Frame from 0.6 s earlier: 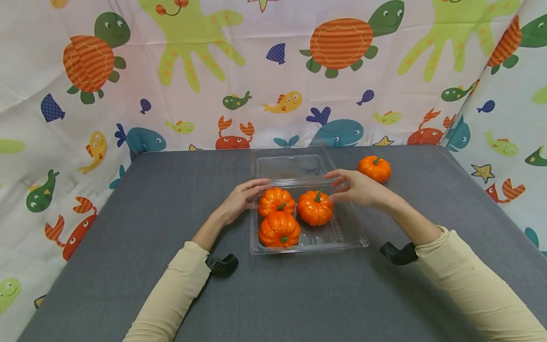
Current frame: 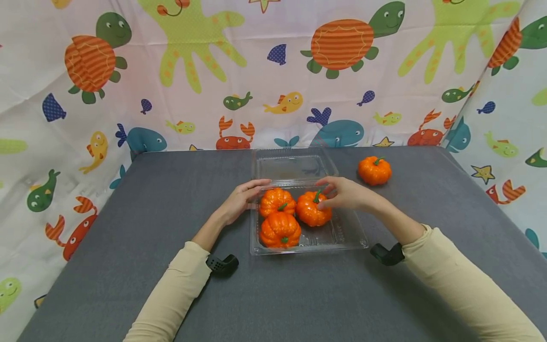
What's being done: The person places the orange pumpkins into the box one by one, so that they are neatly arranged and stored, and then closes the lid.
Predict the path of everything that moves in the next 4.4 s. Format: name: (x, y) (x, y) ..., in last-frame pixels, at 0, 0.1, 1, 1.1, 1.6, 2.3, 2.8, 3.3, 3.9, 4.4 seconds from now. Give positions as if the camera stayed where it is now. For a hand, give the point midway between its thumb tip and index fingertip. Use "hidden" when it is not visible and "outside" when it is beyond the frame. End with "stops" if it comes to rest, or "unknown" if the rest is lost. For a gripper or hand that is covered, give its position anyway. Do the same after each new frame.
small orange pumpkin: (314, 209) (314, 210) (314, 200) stops
right hand: (318, 195) (316, 197) (316, 197) (316, 195) (317, 194) (336, 172) (368, 152) (393, 148) (407, 153) (391, 158)

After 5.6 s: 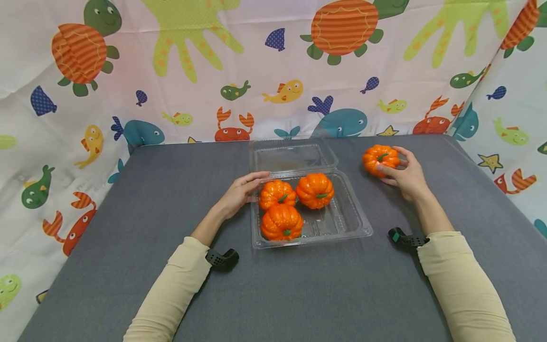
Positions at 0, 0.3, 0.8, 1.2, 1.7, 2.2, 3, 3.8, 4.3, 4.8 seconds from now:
small orange pumpkin: (381, 161) (388, 156) (392, 149) (393, 145) (372, 147) (350, 161) (332, 197) (322, 213) stops
right hand: (386, 156) (392, 152) (397, 145) (398, 141) (377, 145) (356, 158) (337, 194) (325, 211) stops

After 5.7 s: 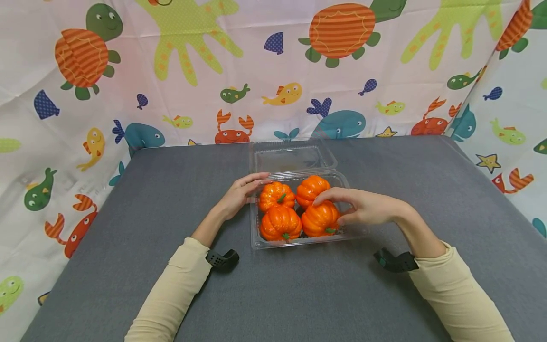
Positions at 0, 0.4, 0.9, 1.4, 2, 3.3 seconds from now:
left hand: (267, 178) (267, 178) (268, 178) (262, 173) (256, 174) (257, 176)
right hand: (327, 214) (329, 208) (339, 178) (366, 149) (355, 166) (348, 169)

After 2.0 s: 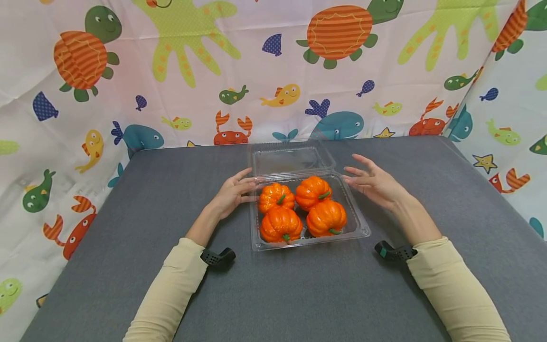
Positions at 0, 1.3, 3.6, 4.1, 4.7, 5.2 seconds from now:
right hand: (353, 166) (346, 170) (351, 175) stops

